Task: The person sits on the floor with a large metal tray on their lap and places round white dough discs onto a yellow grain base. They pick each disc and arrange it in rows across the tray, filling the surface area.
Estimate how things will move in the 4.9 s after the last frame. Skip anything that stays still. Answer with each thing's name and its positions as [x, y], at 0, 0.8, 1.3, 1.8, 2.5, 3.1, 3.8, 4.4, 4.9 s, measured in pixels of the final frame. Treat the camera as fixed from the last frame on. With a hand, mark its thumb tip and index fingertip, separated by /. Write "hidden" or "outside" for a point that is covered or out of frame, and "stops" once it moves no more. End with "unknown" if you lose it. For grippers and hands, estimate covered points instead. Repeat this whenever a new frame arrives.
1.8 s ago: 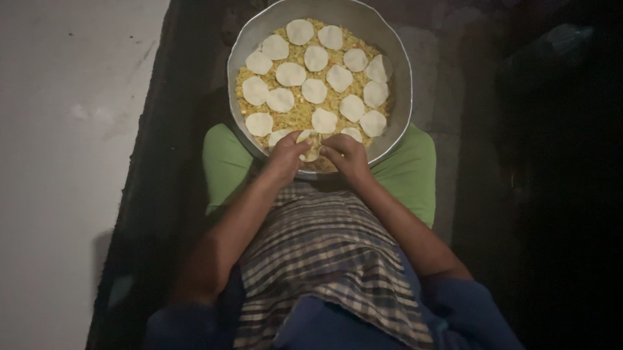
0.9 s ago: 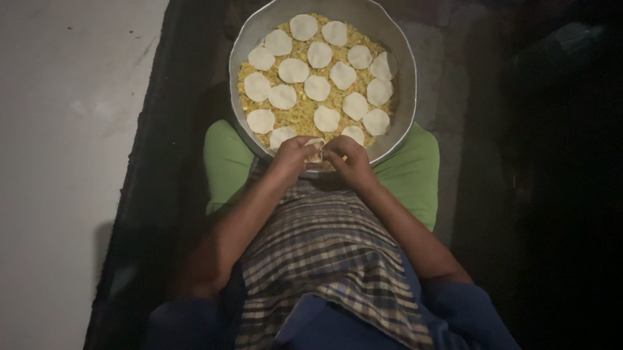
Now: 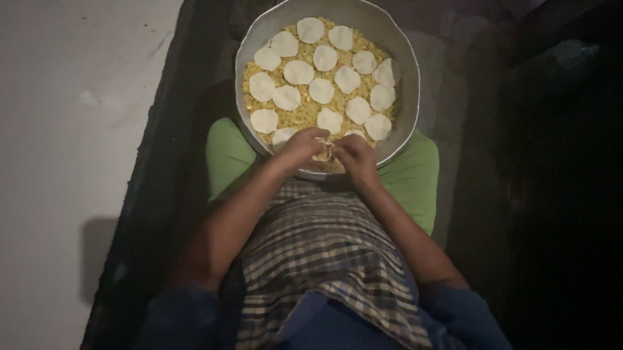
left hand: [322, 147]/[326, 138] [318, 144]/[328, 136] [324, 140]/[330, 138] [323, 147]/[330, 147] [326, 145]/[334, 142] [326, 143]/[336, 138] [329, 140]/[337, 137] [319, 136]/[330, 141] [327, 145]/[333, 150]

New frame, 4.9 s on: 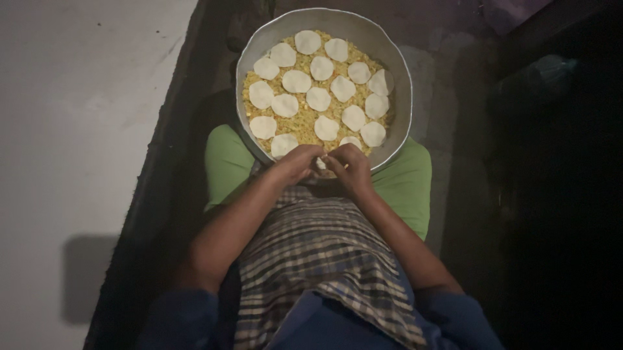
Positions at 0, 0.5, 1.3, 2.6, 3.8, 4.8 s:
round white dough wrapper: [350, 143] [350, 143] [350, 143] [350, 143] [355, 135] [320, 132]
left hand: [323, 151]/[329, 157] [324, 153]/[330, 157] [326, 143]/[329, 156] [321, 158]/[324, 152] [324, 164]/[322, 161] [317, 133]/[318, 131]
right hand: [325, 160]/[330, 157] [324, 163]/[328, 160] [326, 165]/[332, 158] outside [362, 133]/[364, 128] [345, 164]/[352, 154]

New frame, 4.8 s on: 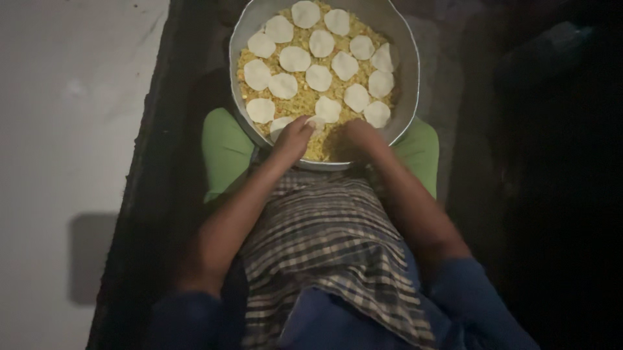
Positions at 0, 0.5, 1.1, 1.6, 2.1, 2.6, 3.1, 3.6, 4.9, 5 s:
round white dough wrapper: [313, 124] [304, 123] [301, 120] [306, 121] [307, 120] [308, 128] [311, 138] [313, 135] [327, 132] [325, 134]
left hand: [312, 124]/[314, 120] [299, 120]/[303, 111] [298, 116]/[300, 105] [303, 117]/[304, 106] [298, 118]/[299, 109] [299, 115]/[304, 113] [308, 116]/[321, 118] [309, 117]/[322, 121] [323, 126]/[330, 123] [323, 128]/[329, 125]
right hand: [341, 156]/[350, 145] [320, 155]/[323, 149] [333, 163]/[339, 155] [334, 164]/[334, 156] [328, 160]/[335, 155] [332, 159]/[334, 153] [320, 138]/[319, 126] [320, 135]/[320, 129] [337, 140]/[340, 128] [336, 141]/[338, 133]

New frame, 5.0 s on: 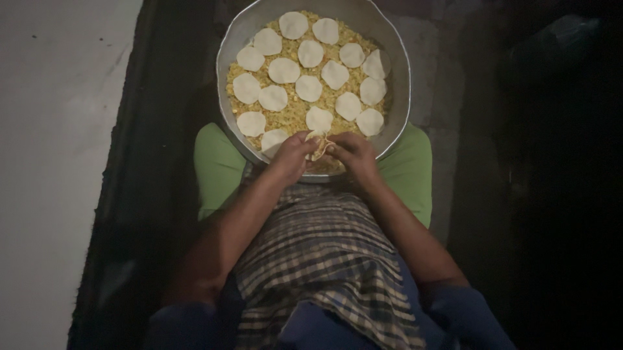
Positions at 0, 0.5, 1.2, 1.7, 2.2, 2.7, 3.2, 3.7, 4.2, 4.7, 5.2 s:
left hand: [317, 138]/[323, 134] [319, 146]/[328, 139] [322, 143]/[326, 140] [324, 142]/[329, 138] [320, 138]/[328, 134] [322, 147]/[327, 142] [323, 142]/[332, 136] [322, 139]/[328, 135] [323, 141]/[330, 136] [325, 142]/[333, 137] [323, 145]/[329, 149]

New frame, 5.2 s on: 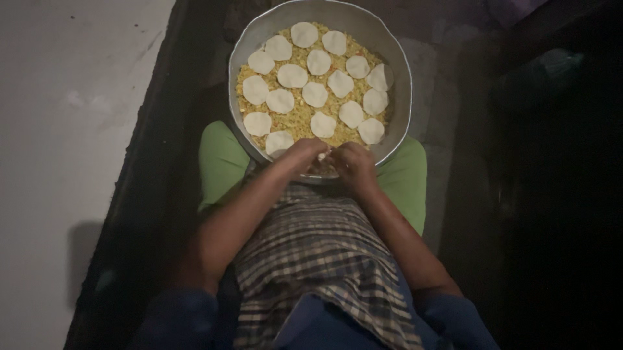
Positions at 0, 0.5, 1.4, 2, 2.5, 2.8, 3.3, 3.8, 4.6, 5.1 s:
round white dough wrapper: [323, 156] [328, 153] [324, 156] [341, 91] hidden hidden hidden hidden hidden hidden
round white dough wrapper: [278, 144] [278, 144] [278, 144] [278, 144] [278, 144] [278, 144] [289, 132] [291, 135] [317, 142] [300, 129]
left hand: [327, 147]/[332, 152] [327, 142]/[337, 142] [324, 127]/[338, 149] [323, 148]/[323, 144] [313, 148]/[320, 152] [315, 150]/[318, 151] [325, 168]/[326, 163] [326, 168]/[329, 160] [313, 132]/[322, 131] [296, 125]/[299, 118]
right hand: [330, 159]/[335, 154] [335, 154]/[338, 153] [327, 167]/[333, 146] [343, 93]/[344, 81] outside [309, 56]/[308, 55] [303, 135]/[308, 132] [299, 127]/[304, 125] [323, 164]/[323, 157] [308, 163]/[309, 154]

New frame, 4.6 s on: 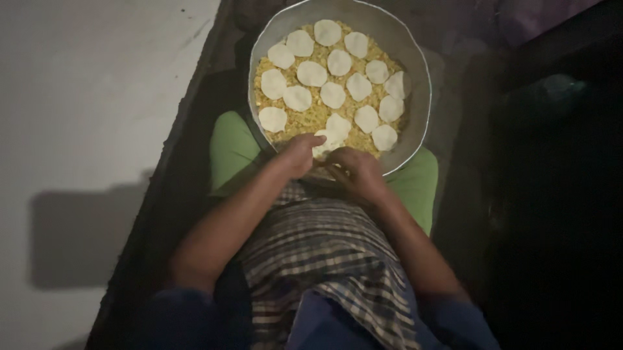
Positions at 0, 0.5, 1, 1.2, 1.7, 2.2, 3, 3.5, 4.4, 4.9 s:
round white dough wrapper: [325, 143] [308, 127] [308, 127] [311, 128] [315, 133] [320, 138] [326, 143] [327, 146] [330, 155] [331, 145]
left hand: [322, 132]/[331, 132] [305, 124]/[309, 117] [305, 126]/[309, 115] [309, 126]/[313, 115] [311, 125]/[313, 121] [312, 124]/[323, 124] [327, 137]/[332, 134] [330, 140]/[335, 134] [332, 153]/[339, 152] [335, 141]/[342, 136]
right hand: [331, 166]/[331, 159] [315, 164]/[317, 154] [342, 161]/[342, 155] [329, 165]/[334, 160] [330, 172]/[332, 170] [332, 148]/[331, 138] [344, 143]/[342, 133] [341, 155]/[343, 144] [338, 158]/[342, 147] [342, 153]/[344, 149]

